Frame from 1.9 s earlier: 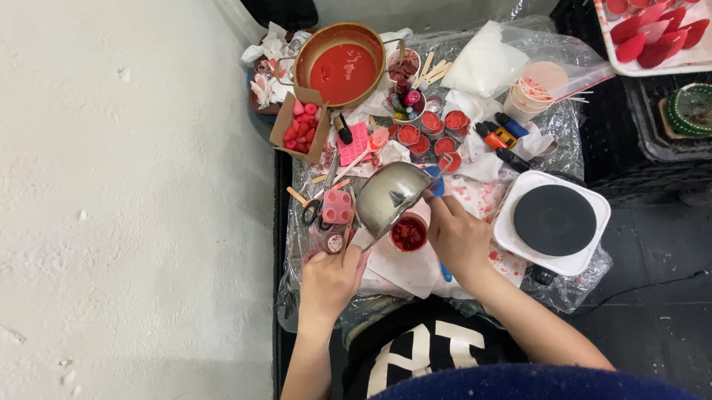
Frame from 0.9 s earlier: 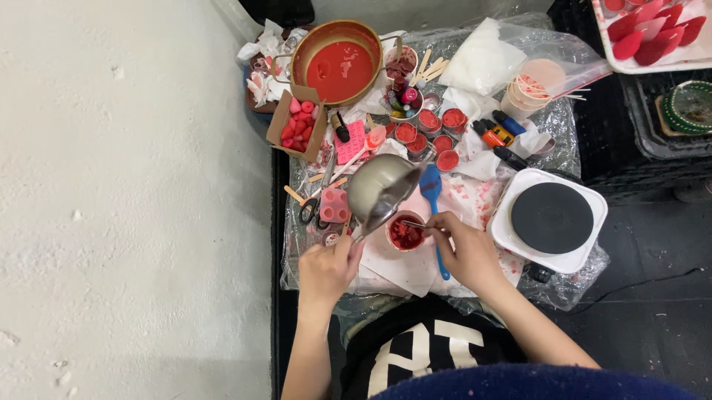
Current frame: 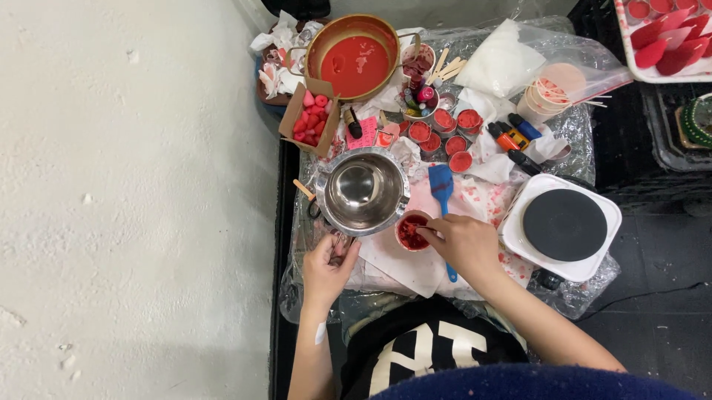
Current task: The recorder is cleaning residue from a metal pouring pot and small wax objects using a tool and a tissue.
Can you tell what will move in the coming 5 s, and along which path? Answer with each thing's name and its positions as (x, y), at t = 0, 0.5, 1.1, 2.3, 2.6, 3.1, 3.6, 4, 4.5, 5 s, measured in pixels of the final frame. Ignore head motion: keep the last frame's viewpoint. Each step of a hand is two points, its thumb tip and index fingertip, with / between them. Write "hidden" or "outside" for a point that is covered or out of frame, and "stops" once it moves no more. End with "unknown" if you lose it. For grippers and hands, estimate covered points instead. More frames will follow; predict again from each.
steel pouring pot: (364, 192) (364, 192) (365, 193) (391, 199) (394, 199) (394, 197) (398, 195) (406, 195) stops
thin metal scraping tool: (424, 228) (418, 227) (417, 228) (407, 193) (408, 207) (414, 202) (397, 217) (401, 215) (405, 211) (409, 210)
left hand: (357, 244)/(340, 256) (359, 245)/(341, 257) (359, 245)/(341, 259) (374, 248)/(357, 258) (375, 249)/(357, 258) (374, 247)/(359, 256) (378, 246)/(363, 255) (386, 246)/(372, 254) stops
right hand: (421, 233)/(429, 227) (420, 231)/(414, 219) (417, 234)/(418, 224) (422, 208)/(409, 199) (430, 217)/(418, 208) (424, 210)/(417, 201) (412, 223)/(407, 214) (414, 222)/(409, 215) (413, 216)/(409, 207) (420, 220)/(414, 210)

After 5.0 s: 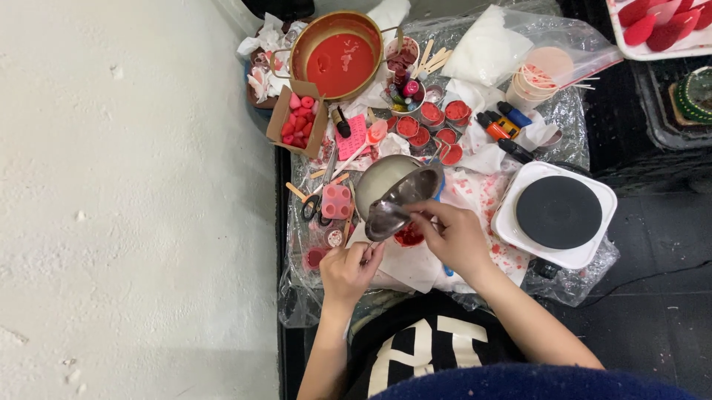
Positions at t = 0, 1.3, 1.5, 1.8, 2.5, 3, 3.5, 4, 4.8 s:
steel pouring pot: (396, 194) (395, 194) (396, 191) (378, 192) (371, 192) (366, 192) (368, 192) (379, 200) (381, 204)
thin metal scraping tool: (399, 210) (387, 223) (388, 229) (413, 222) (416, 217) (415, 212) (414, 206) (413, 200) (408, 173)
left hand: (380, 243)/(366, 257) (383, 242)/(369, 256) (382, 241)/(367, 256) (371, 240)/(354, 253) (370, 243)/(352, 257) (368, 246)/(350, 262) (369, 247)/(353, 261) (369, 252)/(352, 260) (374, 255)/(356, 265)
right hand: (411, 219)/(404, 210) (401, 230)/(395, 223) (403, 234)/(393, 230) (422, 229)/(418, 226) (419, 227)/(420, 222) (409, 233)/(416, 225) (409, 236)/(413, 228) (405, 202)/(427, 191) (400, 178)/(418, 164)

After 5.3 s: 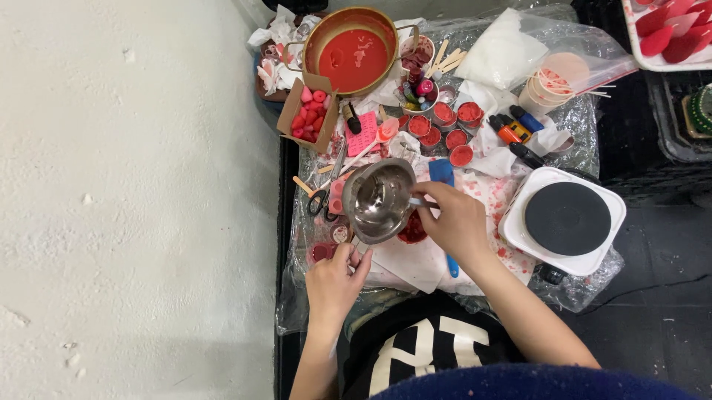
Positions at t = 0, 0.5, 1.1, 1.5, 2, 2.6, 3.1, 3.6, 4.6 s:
steel pouring pot: (379, 200) (378, 202) (377, 204) (373, 205) (380, 212) (364, 198) (364, 195) (368, 197) (361, 194)
thin metal scraping tool: (423, 202) (420, 207) (418, 196) (424, 220) (423, 178) (415, 206) (424, 227) stops
left hand: (369, 251)/(353, 262) (366, 252)/(350, 261) (366, 255)/(351, 263) (361, 255)/(343, 264) (363, 261)/(344, 270) (353, 252)/(339, 260) stops
right hand: (420, 205)/(413, 189) (409, 212)/(419, 207) (412, 199)/(420, 192) (413, 225)/(423, 219) (403, 183)/(414, 169) (430, 209)/(419, 197) (417, 229)/(410, 218) (423, 224)/(412, 217) (420, 233)/(416, 227)

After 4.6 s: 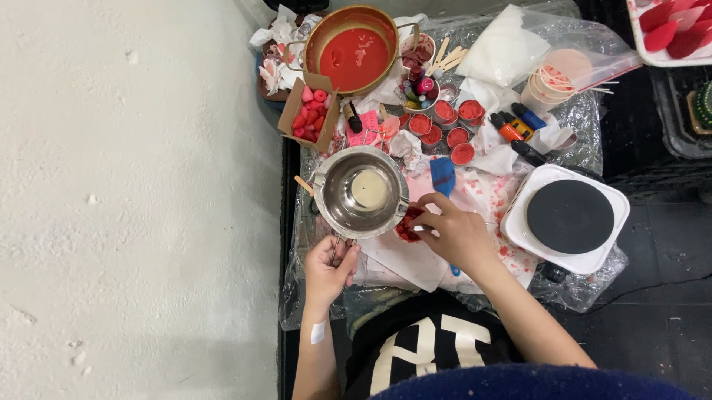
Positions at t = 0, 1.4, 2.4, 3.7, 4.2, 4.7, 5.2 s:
steel pouring pot: (360, 192) (341, 189) (339, 187) (338, 188) (339, 188) (341, 188) (333, 191)
thin metal scraping tool: (421, 228) (421, 221) (427, 205) (406, 237) (402, 237) (403, 234) (428, 223)
paper cup of red wax scraps: (411, 223) (411, 223) (422, 196) stops
left hand: (357, 248)/(342, 258) (344, 242)/(333, 255) (342, 241)/(330, 254) stops
right hand: (420, 231)/(415, 225) (418, 229)/(417, 221) (408, 218)/(416, 185) (406, 243)/(405, 218) (402, 242)/(393, 221) (406, 239)/(408, 228) (411, 225)/(420, 217)

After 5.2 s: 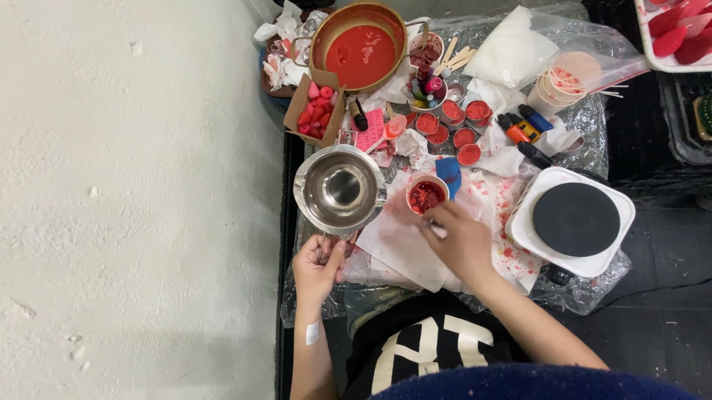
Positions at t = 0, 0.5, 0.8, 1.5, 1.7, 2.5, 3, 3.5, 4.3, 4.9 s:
steel pouring pot: (339, 190) (341, 203) (393, 225) (428, 224) (430, 225) (429, 222) (430, 223) (435, 217) (450, 241) (450, 241)
thin metal scraping tool: (434, 226) (439, 203) (489, 183) (505, 143) (504, 120) (479, 75) (476, 82) (479, 83) (479, 83) hidden
paper cup of red wax scraps: (426, 197) (434, 197) (481, 177) (496, 142) (495, 120) (469, 72) (467, 78) (490, 83) stops
left hand: (343, 243)/(330, 256) (335, 255)/(325, 267) (371, 272)/(356, 279) (407, 273)/(387, 275) (405, 271)/(388, 269) (398, 262)/(381, 260) (398, 259)/(382, 256) (417, 264)/(404, 255) (396, 230)/(382, 234) (568, 204)/(602, 156)
right hand: (416, 226)/(425, 219) (422, 219)/(447, 166) (459, 197)/(501, 141) (485, 168)/(502, 111) (479, 145)/(504, 92) (457, 98)/(480, 49) (462, 111)/(473, 49) (490, 145)/(489, 132) (519, 189)/(521, 176) outside

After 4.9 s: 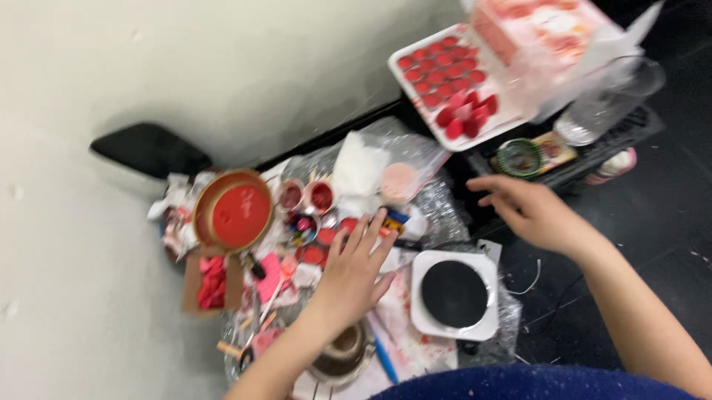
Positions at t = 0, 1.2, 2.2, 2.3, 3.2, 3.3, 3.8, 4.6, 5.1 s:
steel pouring pot: (342, 351) (342, 351) (342, 351) (342, 351) (342, 351) (342, 351) (298, 301) (324, 289) (343, 294)
white tissue: hidden (556, 76) (360, 192) (343, 203) (325, 256) (344, 254) (280, 309) (312, 276) (331, 311)
white tissue: hidden hidden (313, 153) (294, 176) (205, 280) (182, 324) (288, 346) (305, 344) (313, 350)
left hand: (388, 275)/(389, 231) (526, 128)/(507, 102) (332, 186)/(332, 165) (313, 204)/(318, 192) (208, 290)/(210, 277) (188, 338)/(180, 323) (305, 366)/(274, 351) (311, 359)/(293, 344) (315, 359)/(299, 342)
right hand: (499, 204)/(472, 184) (566, 57)/(565, 50) (376, 161)/(372, 152) (366, 170)/(361, 162) (338, 209)/(329, 212) (345, 206)/(339, 211) (299, 302)/(271, 296) (328, 291)/(332, 292) (340, 313)/(337, 307)

